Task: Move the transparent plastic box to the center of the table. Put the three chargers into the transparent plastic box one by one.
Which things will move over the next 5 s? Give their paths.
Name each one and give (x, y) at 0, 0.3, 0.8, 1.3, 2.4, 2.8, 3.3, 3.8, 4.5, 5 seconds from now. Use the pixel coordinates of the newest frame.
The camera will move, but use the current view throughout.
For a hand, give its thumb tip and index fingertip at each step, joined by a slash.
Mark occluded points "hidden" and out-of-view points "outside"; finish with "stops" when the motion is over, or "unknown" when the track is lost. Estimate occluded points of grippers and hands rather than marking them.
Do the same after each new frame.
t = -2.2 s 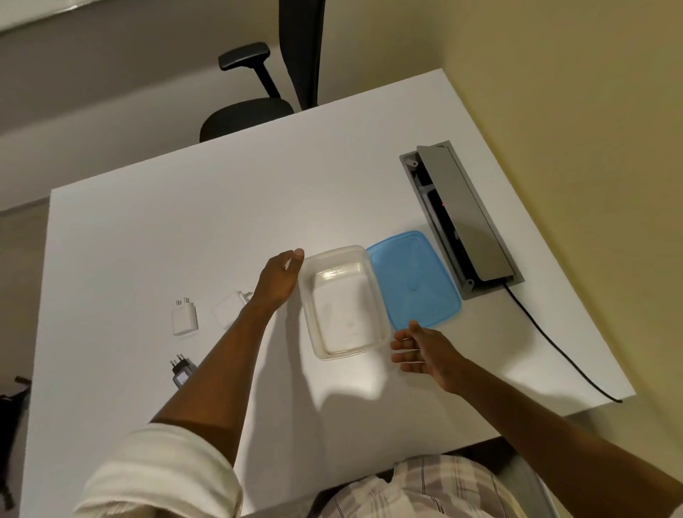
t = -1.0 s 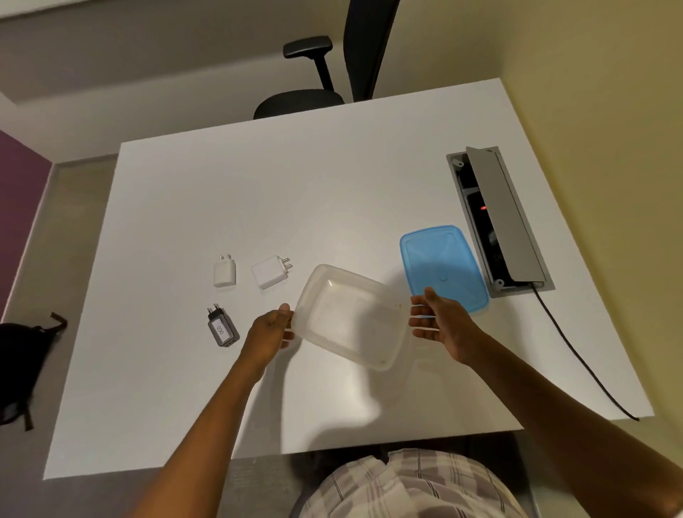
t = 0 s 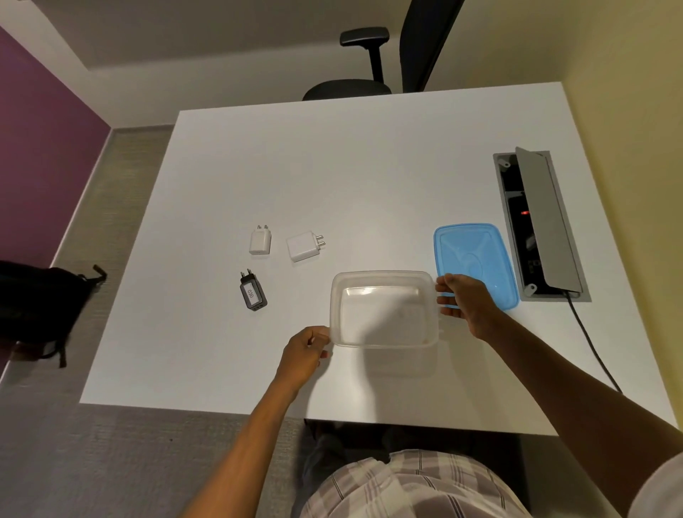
black charger: (252, 292) (252, 292) (252, 292) (252, 292) (294, 290) (353, 309) (349, 311) (346, 303) stops
left hand: (322, 333)/(331, 333) (308, 331)/(316, 330) (255, 341)/(262, 340) (243, 344)/(233, 319) (298, 318)/(283, 291) (295, 319)/(281, 292) (292, 318)/(280, 291) (291, 318)/(279, 291) (288, 313)/(271, 292) (289, 314)/(272, 292)
right hand: (447, 276)/(438, 284) (461, 267)/(457, 262) (335, 281)/(325, 271) (250, 312)/(253, 280) (284, 308)/(295, 273) (342, 329)/(353, 296) (345, 326)/(350, 302) (336, 301)/(341, 279) (282, 248)/(308, 227) (291, 249)/(295, 235)

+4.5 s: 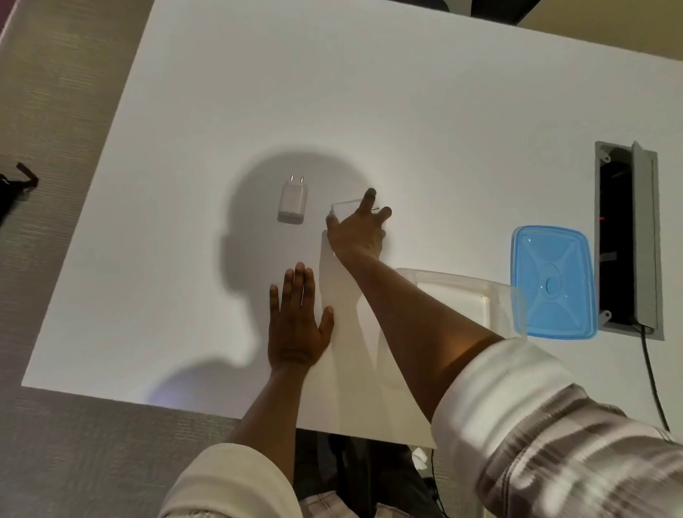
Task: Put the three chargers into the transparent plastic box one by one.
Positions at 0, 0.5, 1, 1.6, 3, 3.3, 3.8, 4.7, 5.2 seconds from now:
large white charger: (347, 210) (344, 211) (364, 205) (442, 318) (434, 316) stops
small white charger: (292, 201) (292, 201) (292, 201) (292, 201) (292, 201) (289, 197) (301, 221) (476, 283) (470, 322)
left hand: (327, 305)/(304, 272) (327, 305)/(305, 272) (326, 307)/(304, 272) (325, 307)/(303, 273) (263, 281)/(247, 246) (264, 283)/(247, 248) (264, 283)/(247, 248) (390, 317)/(367, 259) (423, 375)/(411, 273)
right hand: (330, 217)/(367, 194) (339, 221)/(345, 201) (356, 227)/(356, 193) (434, 345)/(430, 302) (309, 241)/(325, 206) (273, 210)/(302, 175) (288, 235)/(304, 201) (463, 308)/(495, 265) (461, 341)/(481, 305)

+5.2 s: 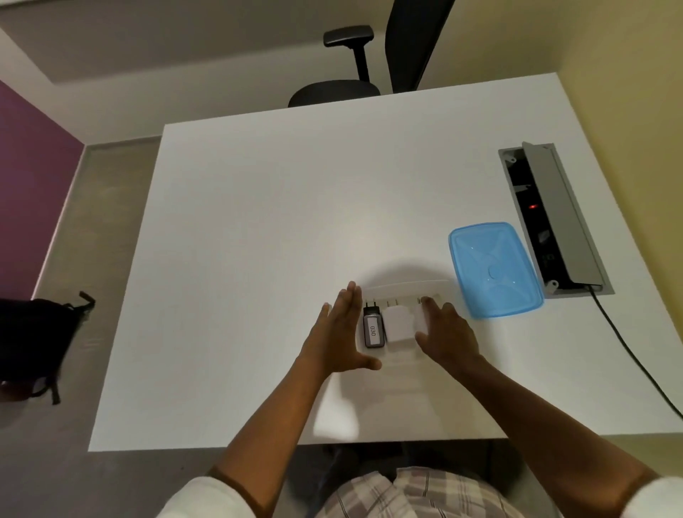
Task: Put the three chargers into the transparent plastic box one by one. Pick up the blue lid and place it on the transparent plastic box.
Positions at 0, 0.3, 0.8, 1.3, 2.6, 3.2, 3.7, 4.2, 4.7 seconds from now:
blue plastic lid: (494, 269) (494, 269) (494, 269) (494, 269) (493, 275) (491, 235) (438, 271) (416, 316) (411, 320)
left hand: (382, 366)/(355, 288) (381, 369)/(357, 286) (384, 369)/(358, 286) (417, 294)/(391, 244) (481, 240)/(461, 239) (451, 193)/(441, 207) (372, 232)/(386, 248) (387, 304)/(372, 282) (381, 322)/(355, 288)
right hand: (415, 334)/(424, 300) (420, 337)/(422, 304) (422, 335)/(424, 301) (494, 299)/(504, 278) (547, 305)/(541, 304) (556, 264)/(550, 270) (504, 294)/(503, 294) (464, 346)/(467, 316) (459, 347)/(458, 317)

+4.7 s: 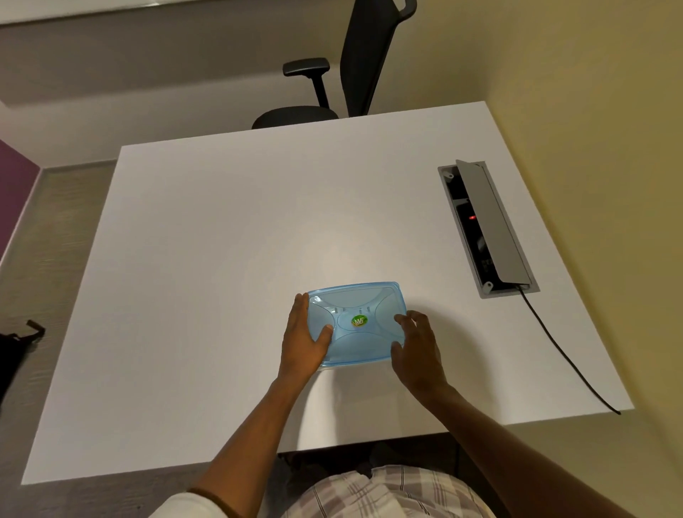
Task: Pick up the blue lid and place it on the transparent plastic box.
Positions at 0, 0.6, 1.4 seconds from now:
left hand: (327, 326)/(302, 295) (324, 327)/(305, 298) (343, 333)/(322, 296)
right hand: (398, 345)/(398, 317) (396, 348)/(396, 319) (369, 325)/(376, 293)

